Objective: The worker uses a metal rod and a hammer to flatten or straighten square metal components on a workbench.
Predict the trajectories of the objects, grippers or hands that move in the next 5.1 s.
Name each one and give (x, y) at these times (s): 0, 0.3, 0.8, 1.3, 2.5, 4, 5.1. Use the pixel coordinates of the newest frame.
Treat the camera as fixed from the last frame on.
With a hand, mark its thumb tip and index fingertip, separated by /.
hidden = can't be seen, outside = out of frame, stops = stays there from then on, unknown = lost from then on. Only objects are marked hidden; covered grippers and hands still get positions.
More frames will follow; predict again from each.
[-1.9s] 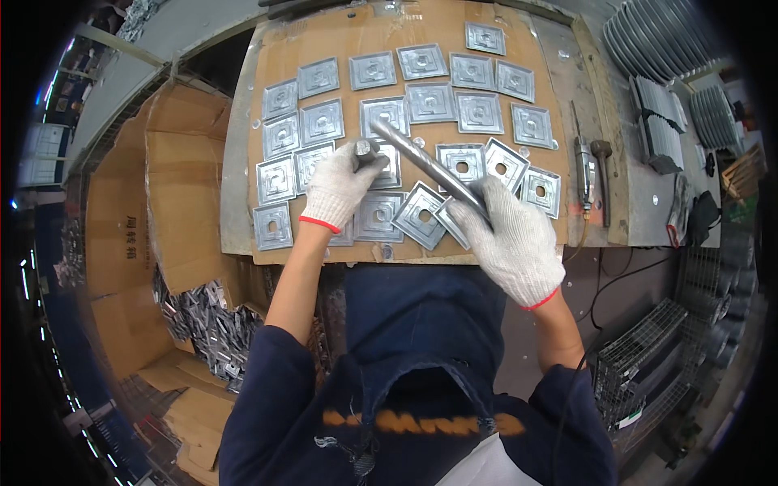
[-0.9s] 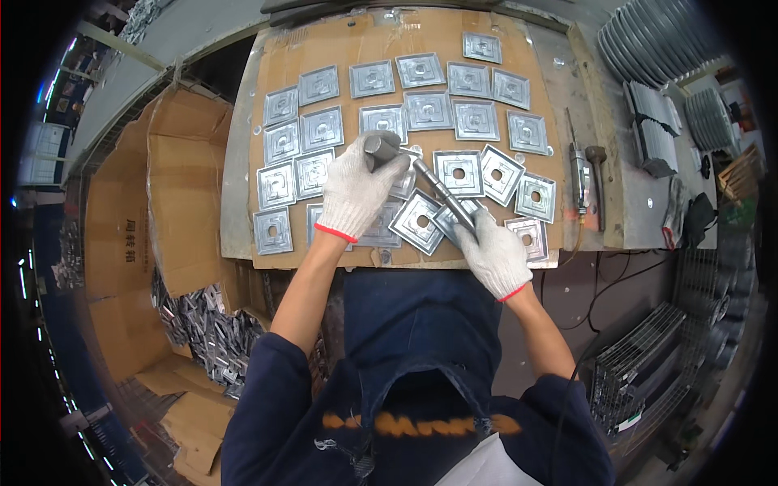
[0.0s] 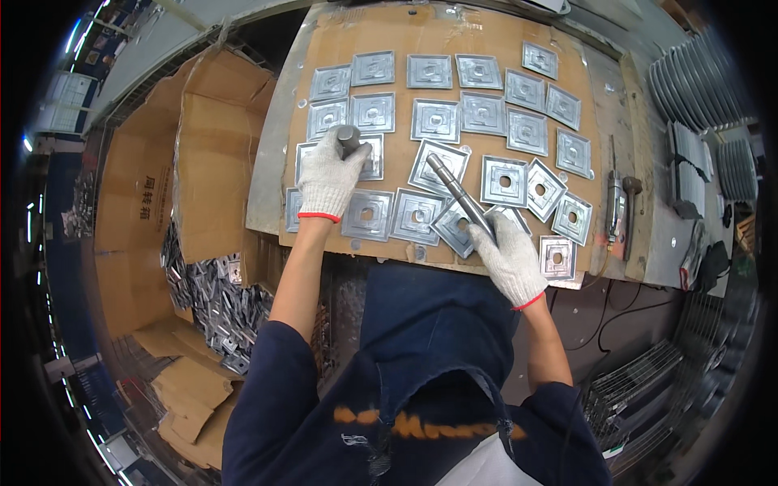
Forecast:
long steel rod: (462, 199) (461, 202) (359, 93) (434, 116) (419, 175) (399, 189) (384, 136)
short steel punch: (348, 139) (345, 142) (350, 142) (351, 141) (308, 145) (309, 144) (313, 98)
square metal plate: (308, 163) (308, 163) (308, 163) (308, 163) (308, 163) (342, 165) (343, 169)
left hand: (364, 149)/(351, 141) (364, 148)/(347, 144) (368, 148)/(350, 145) (374, 147)/(361, 143) (324, 153)/(309, 147) (334, 149)/(321, 140) (332, 106)/(318, 105)
right hand: (473, 225)/(485, 228) (469, 225)/(482, 225) (373, 161)/(396, 149) (448, 174)/(466, 170) (432, 204)/(451, 205) (417, 213)/(439, 208) (399, 161)/(424, 166)

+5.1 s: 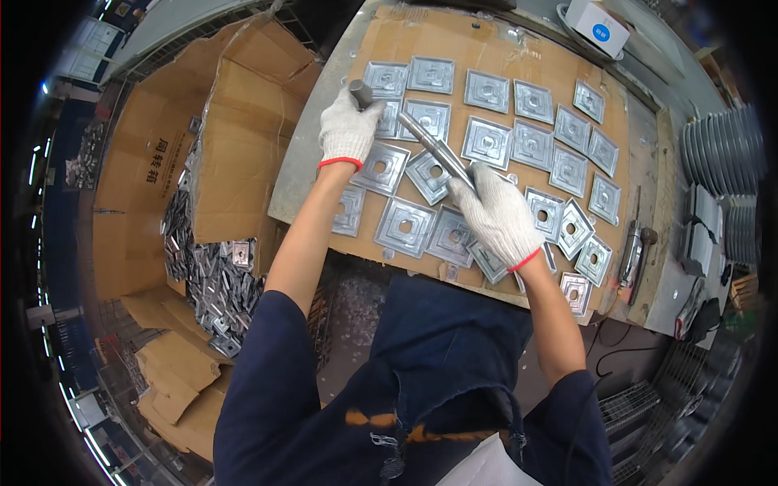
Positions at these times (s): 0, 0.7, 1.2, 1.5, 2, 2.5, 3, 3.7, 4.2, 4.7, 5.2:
long steel rod: (438, 151) (395, 96) (432, 151) (444, 133) (491, 154) (476, 147) (452, 107) (473, 124) (504, 134) (544, 169) (542, 157)
short steel punch: (360, 92) (369, 94) (346, 89) (337, 92) (410, 97) (411, 97) (417, 99) (413, 94) (408, 87) (476, 108) (477, 116)
square metal plate: (385, 119) (385, 119) (378, 124) (357, 131) stops
square metal plate: (425, 120) (425, 120) (425, 120) (425, 120) (425, 120) (425, 120) (425, 120) (438, 123) (445, 134) stops
left hand: (379, 105)/(363, 100) (387, 106)/(366, 101) (368, 101)/(351, 97) (368, 98)/(350, 98) (429, 107)/(408, 100) (429, 110)/(408, 103) (434, 114)/(414, 106) (436, 111)/(420, 102) (441, 102)/(427, 95) (492, 126)/(476, 119) (494, 136)/(476, 124)
right hand: (452, 181)/(470, 188) (405, 118)/(430, 118) (438, 175)/(458, 176) (455, 167)/(473, 171) (499, 183)/(511, 188) (485, 175)/(498, 179) (462, 136)/(483, 139) (480, 163)/(498, 168) (511, 163)/(521, 177) (547, 198)/(552, 208) (551, 186)/(556, 193)

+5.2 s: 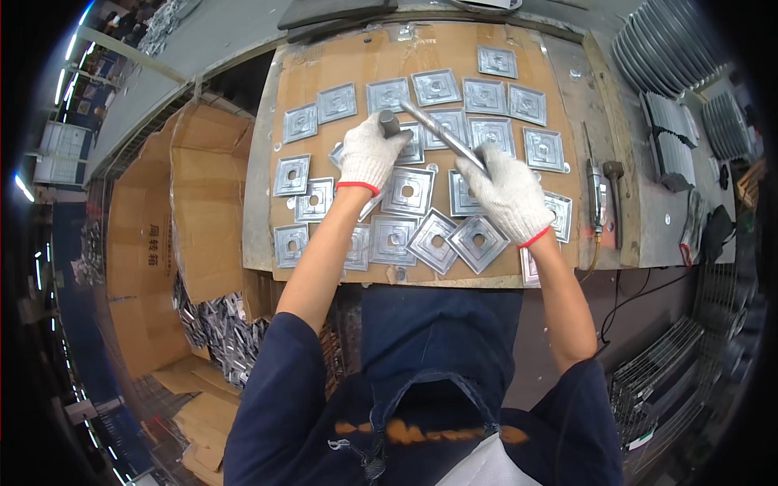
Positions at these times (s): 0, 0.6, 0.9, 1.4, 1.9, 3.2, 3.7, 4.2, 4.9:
long steel rod: (445, 136) (430, 95) (457, 119) (415, 133) (484, 129) (465, 111) (526, 111) (506, 145) (494, 46)
short steel punch: (388, 123) (396, 120) (385, 117) (369, 115) (414, 104) (440, 111) (437, 98) (430, 101) (441, 105)
left hand: (409, 135)/(391, 130) (414, 135)/(398, 127) (402, 132)/(386, 127) (393, 132)/(383, 116) (432, 117)/(421, 114) (453, 122)/(436, 115) (455, 115)/(437, 110) (448, 118)/(429, 112) (456, 124)/(436, 118)
right hand: (460, 161)/(478, 164) (446, 133)/(469, 136) (465, 160)/(484, 164) (423, 151)/(447, 152) (493, 151)/(508, 161) (478, 137)/(495, 140) (520, 154)/(531, 160) (514, 176)/(522, 186) (504, 106)/(519, 111)

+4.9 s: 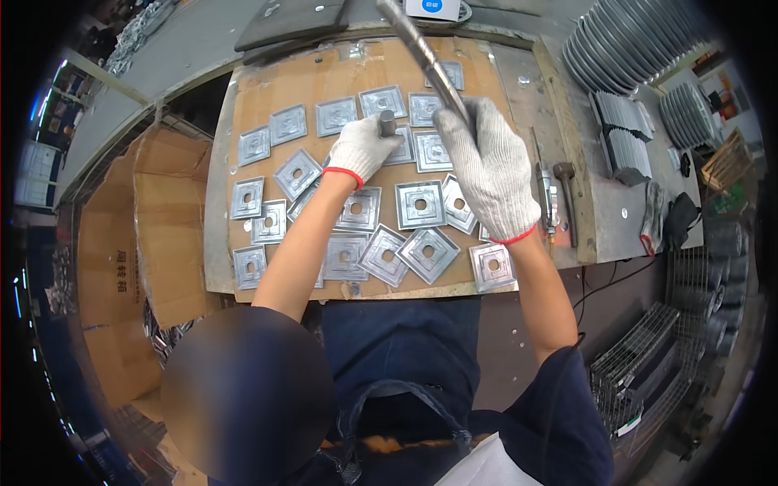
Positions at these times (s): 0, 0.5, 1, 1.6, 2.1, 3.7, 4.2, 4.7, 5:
long steel rod: (428, 63) (435, 114) (428, 157) (416, 177) (479, 173) (498, 121) (449, 142) (451, 180) (463, 188)
short steel punch: (387, 122) (389, 123) (369, 132) (354, 132) (403, 117) (434, 128) (409, 130) (397, 122) (395, 105)
square metal plate: (399, 146) (399, 146) (387, 157) (383, 169) stops
left hand: (402, 139)/(383, 135) (406, 137)/(386, 130) (383, 149)/(375, 135) (371, 148)/(362, 134) (422, 131)/(408, 123) (446, 142)/(427, 136) (419, 146)/(411, 128) (410, 143)/(402, 128) (416, 124)/(403, 113)
right hand: (438, 120)/(455, 124) (444, 155)/(458, 156) (435, 191)/(453, 195) (428, 204)/(445, 204) (481, 207)/(490, 207) (499, 164)/(509, 167) (456, 179)/(470, 184) (459, 208)/(474, 207) (472, 225)/(483, 225)

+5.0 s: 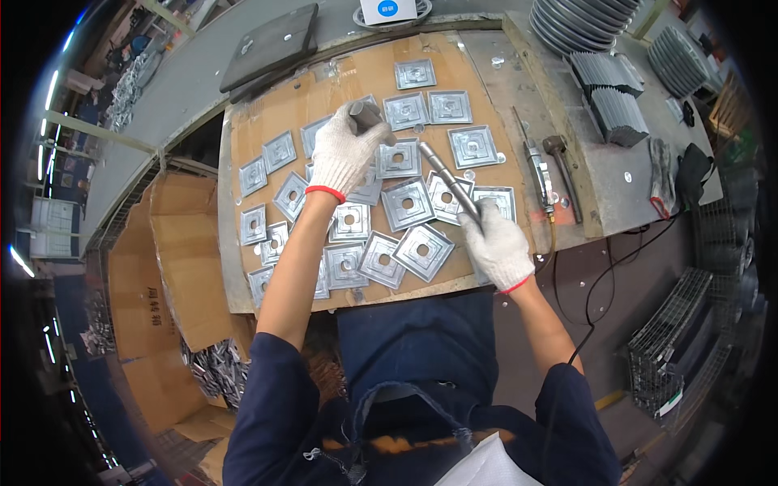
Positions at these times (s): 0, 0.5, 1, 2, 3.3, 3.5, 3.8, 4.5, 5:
long steel rod: (450, 182) (517, 178) (514, 177) (486, 126) (512, 150) (503, 147) (497, 174) (519, 154) (509, 165)
short steel punch: (363, 115) (464, 121) (469, 126) (473, 129) (470, 123) (472, 129) (454, 117) (427, 86) (439, 83)
square metal plate: (472, 146) (472, 146) (472, 146) (472, 146) (478, 152) (477, 158) (471, 151) (452, 156) (452, 156)
left hand: (386, 129)/(374, 121) (481, 137)/(461, 127) (481, 142)/(469, 127) (488, 146)/(472, 131) (474, 142)/(465, 123) (472, 149)/(473, 131) (464, 139)/(456, 121) (447, 104)/(431, 93) (452, 94)/(435, 86)
right hand: (463, 218)/(477, 215) (515, 209)/(525, 204) (513, 210)/(523, 205) (499, 162)/(517, 165) (513, 185)/(526, 191) (505, 165)/(521, 172) (504, 207)/(520, 212) (518, 182)/(530, 190) (510, 192)/(522, 202)

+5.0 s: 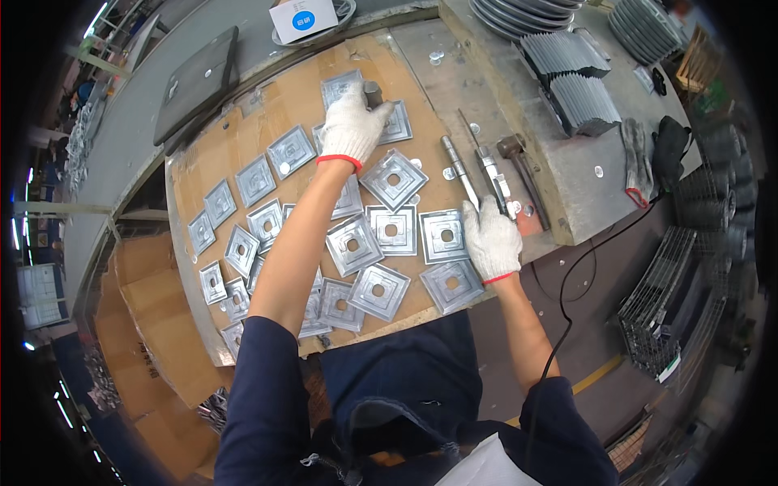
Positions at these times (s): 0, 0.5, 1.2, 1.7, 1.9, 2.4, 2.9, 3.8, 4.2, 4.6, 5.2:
long steel rod: (462, 174) (463, 172) (396, 85) (463, 91) (452, 157) (448, 142) (449, 141) (335, 122) (398, 91) (387, 121) (420, 138)
short steel punch: (372, 95) (380, 94) (390, 94) (388, 90) (401, 88) (314, 100) (326, 114) (333, 113) (332, 107) (336, 109) (268, 118)
square metal plate: (394, 123) (394, 123) (394, 123) (394, 123) (408, 135) (391, 130) stops
square metal plate: (332, 142) (332, 142) (332, 142) (332, 142) (332, 142) (332, 142) (332, 142) (332, 142) (332, 142) (354, 135) (356, 144)
left hand: (388, 106)/(369, 98) (394, 109)/(377, 96) (400, 108)/(384, 98) (401, 104)/(382, 97) (412, 105)/(398, 95) (335, 109)/(324, 112) (345, 121)/(325, 119) (349, 126)/(332, 120) (349, 115)/(334, 112) (351, 123)/(340, 109) (290, 124)/(277, 119)
right hand: (466, 205)/(482, 211) (468, 202)/(484, 210) (418, 104)/(441, 103) (462, 143)/(484, 145) (457, 179)/(480, 184) (453, 173)/(469, 177) (453, 174)/(470, 176) (354, 144)/(379, 140) (402, 142)/(425, 139) (399, 156)/(422, 155) (426, 164)/(447, 170)

